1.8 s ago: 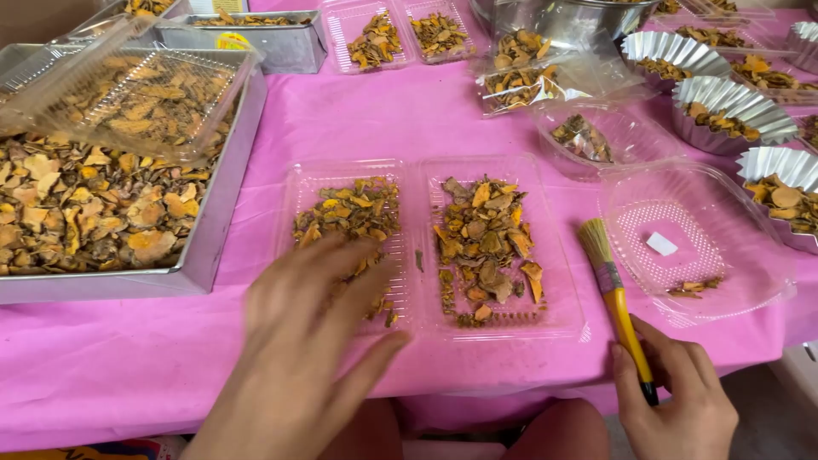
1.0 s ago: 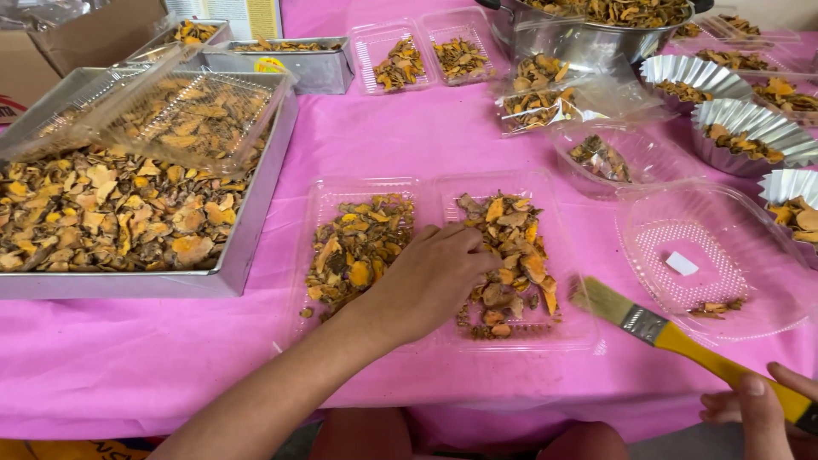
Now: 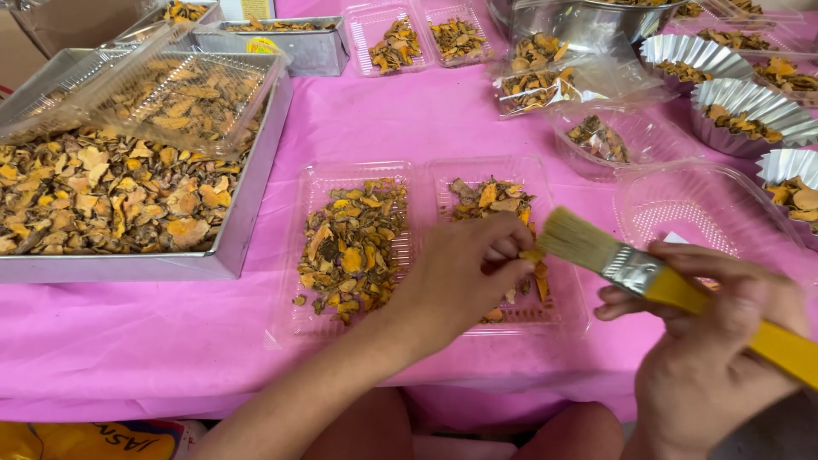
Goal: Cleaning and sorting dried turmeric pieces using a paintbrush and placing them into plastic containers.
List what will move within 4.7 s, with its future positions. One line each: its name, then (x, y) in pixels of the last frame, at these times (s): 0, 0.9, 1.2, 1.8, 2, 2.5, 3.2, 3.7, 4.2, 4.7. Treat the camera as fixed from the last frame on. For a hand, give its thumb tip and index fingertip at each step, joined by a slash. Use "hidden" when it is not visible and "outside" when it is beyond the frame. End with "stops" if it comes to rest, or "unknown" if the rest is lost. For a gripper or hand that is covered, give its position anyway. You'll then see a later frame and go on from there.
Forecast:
yellow-handled paintbrush: (677, 291) (652, 303) (683, 290) (692, 287) (687, 295) (706, 276) outside (752, 340) (708, 312) (705, 300)
small round turmeric slice: (529, 256) (523, 258) (528, 253) (533, 269) (533, 270) (523, 264) (723, 240) stops
left hand: (529, 267)/(531, 264) (515, 259)/(512, 259) (515, 252)/(516, 239) (515, 279)/(537, 260) (518, 277)/(534, 263) (517, 262)/(533, 244) (551, 207)/(540, 230) (523, 262)/(517, 257) (503, 266)/(508, 279) (546, 252)/(554, 245)
right hand: (744, 291)/(696, 267) (719, 247)/(615, 281) (808, 253)/(670, 271) (804, 229)/(672, 272) (802, 231)/(663, 275) (805, 241)/(687, 263) outside (705, 357)/(747, 323) (755, 278)/(693, 301) (778, 281)/(694, 281)

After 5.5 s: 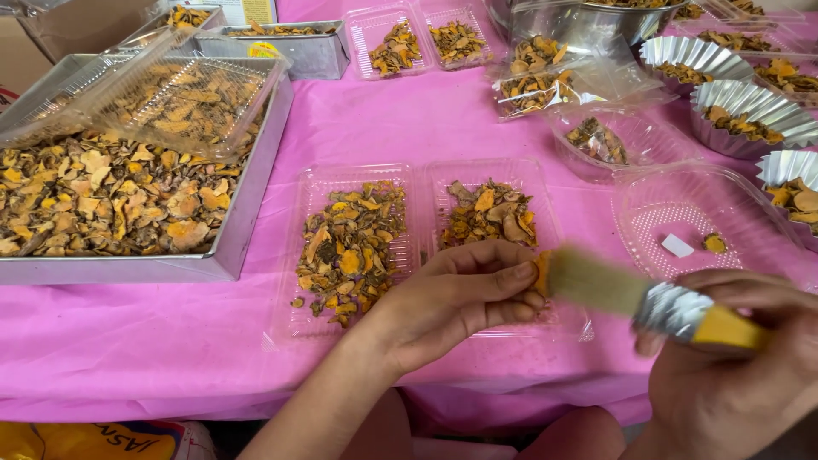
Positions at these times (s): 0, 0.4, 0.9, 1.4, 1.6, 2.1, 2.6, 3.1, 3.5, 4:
yellow-handled paintbrush: (726, 327) (732, 325) (726, 361) (679, 378) (676, 376) (670, 355) (722, 353) (745, 349) outside outside
orange turmeric slice: (543, 273) (542, 293) (540, 275) (538, 278) (535, 281) (530, 288) (533, 298) (566, 298) (718, 224) (697, 216)
left hand: (523, 276)/(533, 269) (529, 299)/(536, 298) (525, 292)/(526, 285) (524, 299)/(527, 295) (524, 304)/(528, 301) (519, 309)/(525, 305) (515, 307)/(514, 301) (546, 304)/(547, 306) (717, 190)/(715, 215) (498, 230)/(489, 231)
right hand: (804, 318)/(719, 307) (811, 289)/(724, 301) (726, 313)/(715, 336) (717, 379)/(668, 350) (808, 348)/(675, 371) (685, 327)/(676, 337) (799, 313)/(725, 337) outside/(709, 339) outside (768, 366)/outside

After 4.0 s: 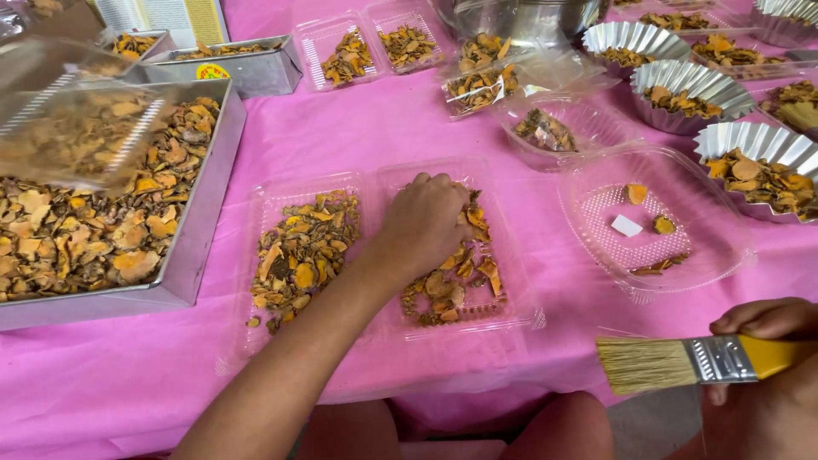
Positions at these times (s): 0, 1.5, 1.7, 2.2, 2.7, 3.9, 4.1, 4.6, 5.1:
yellow-handled paintbrush: (769, 355) (589, 293) (637, 284) (633, 284) (622, 318) (638, 331) (649, 327) (648, 301) (636, 326)
tan turmeric slice: hidden (473, 274) (472, 269) (469, 284) (461, 266) (465, 277) (466, 281) (471, 286) (493, 276)
left hand: (455, 226)/(445, 227) (465, 273)/(476, 266) (465, 272)/(471, 270) (470, 283)/(482, 278) (470, 285)/(490, 244) (458, 287)/(476, 246) (463, 293)/(479, 256) (465, 298)/(475, 260) (481, 290)/(491, 257)
right hand: (713, 330)/(761, 329) (642, 254)/(584, 263) (693, 245)/(622, 266) (684, 236)/(610, 264) (697, 281)/(616, 290) (718, 316)/(626, 310) (713, 311)/(630, 326) (704, 284)/(626, 299) (699, 265)/(625, 294)

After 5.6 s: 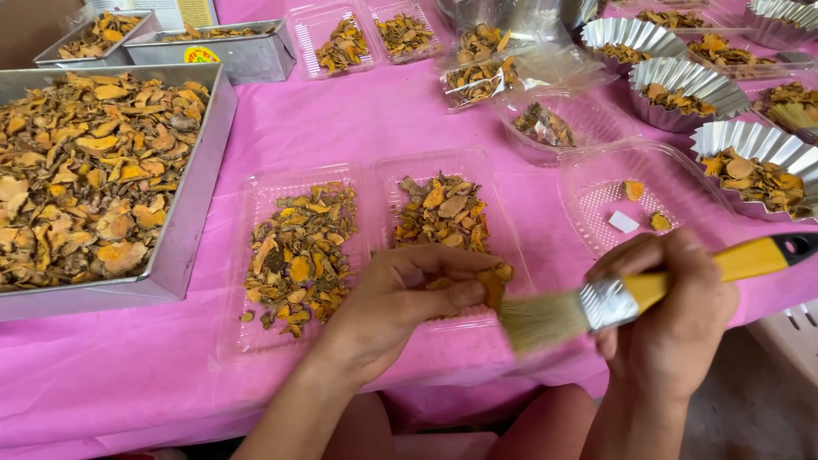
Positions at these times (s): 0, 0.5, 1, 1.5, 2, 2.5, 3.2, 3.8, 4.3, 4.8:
yellow-handled paintbrush: (649, 290) (785, 355) (747, 346) (665, 276) (631, 279) (655, 268) (648, 253) (601, 278) (688, 273) (677, 285)
tan turmeric slice: (495, 281) (696, 205) (667, 227) stops
angular turmeric slice: hidden hidden hidden (479, 203) (500, 224) (493, 235) (489, 229) (476, 222) (486, 242) (484, 284)
left hand: (484, 297)/(498, 268) (653, 172)/(678, 123) (453, 212)/(461, 198) (468, 208)/(475, 204) (486, 241)/(487, 227) (483, 250)/(482, 236) (475, 256)/(481, 234) (461, 254)/(466, 233) (461, 261)/(475, 246) (474, 295)/(481, 300)
right hand: (685, 235)/(617, 271) outside/(756, 338) (777, 298)/(724, 326) (708, 249)/(660, 263) (693, 242)/(634, 264) (702, 241)/(645, 252) (699, 228)/(646, 253) (673, 223)/(615, 266) (740, 250)/(668, 259) (742, 241)/(649, 276)

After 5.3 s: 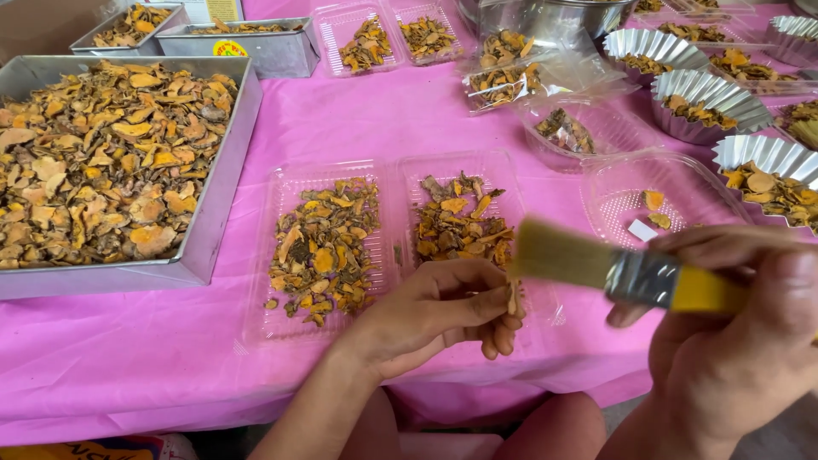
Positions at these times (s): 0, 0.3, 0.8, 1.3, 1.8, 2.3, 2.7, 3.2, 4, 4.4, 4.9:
yellow-handled paintbrush: (698, 289) (691, 316) (700, 367) outside (813, 418) (755, 385) (664, 277) (615, 307) (646, 309) (637, 308) outside
angular turmeric slice: (514, 291) (505, 289) (526, 282) (689, 167) (648, 250) stops
oblong turmeric slice: hidden hidden hidden hidden hidden hidden (497, 216) (512, 254) (500, 249) (501, 260) (637, 175)
left hand: (503, 301)/(510, 307) (497, 299)/(505, 300) (520, 289)/(523, 299) (683, 184)/(685, 189) (496, 202)/(484, 208) (444, 204)/(458, 215) (497, 217)/(502, 208) (505, 257)/(513, 238) (486, 274)/(492, 249) (482, 280)/(490, 254) (634, 182)/(634, 167)
right hand: (777, 265)/(679, 291) (777, 275)/(676, 295) (796, 307)/(703, 348) outside (805, 429)/(792, 383) (785, 359)/(737, 384) (717, 254)/(665, 260) (681, 268)/(605, 287) (724, 262)/(636, 282) (702, 256)/(628, 283) (803, 335)/outside

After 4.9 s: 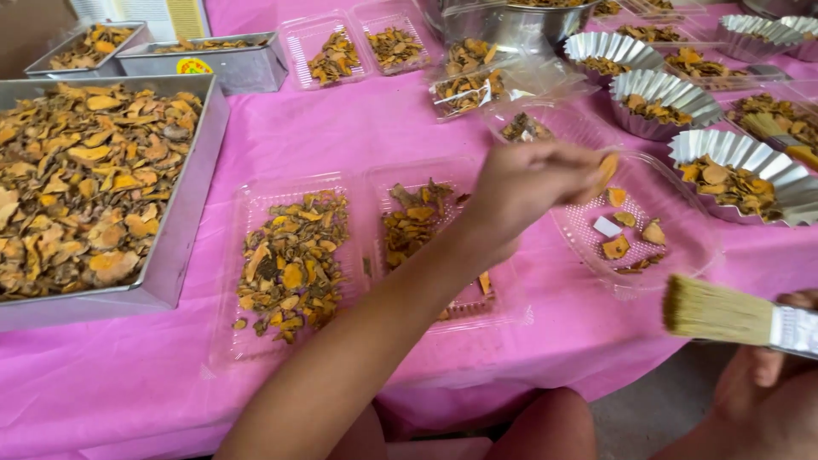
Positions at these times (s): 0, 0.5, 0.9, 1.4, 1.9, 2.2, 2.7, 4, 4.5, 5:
yellow-handled paintbrush: (810, 333) (789, 328) (769, 323) (619, 250) (589, 241) (573, 242) (552, 243) (585, 234) (779, 247) outside
oblong turmeric slice: (601, 175) (642, 228) stops
small bright orange turmeric piece: hidden hidden hidden (462, 205) (463, 210) (462, 213) (455, 217) (463, 211) (612, 194) (643, 260)
left hand: (597, 183)/(597, 168) (476, 263)/(480, 240) (451, 234)/(453, 244) (458, 218)/(457, 235) (451, 223)/(459, 223) (451, 226)/(459, 233) (433, 226)/(453, 225) (458, 229)/(465, 225) (597, 199)/(608, 198) outside
right hand: (767, 322)/(797, 320) (743, 328)/(781, 304) (795, 304)/(743, 298) (667, 225)/(614, 231) (624, 214)/(583, 231) (605, 207)/(554, 230) (576, 202)/(535, 226) (625, 190)/(567, 210) (780, 250)/(762, 229) outside/(817, 332)

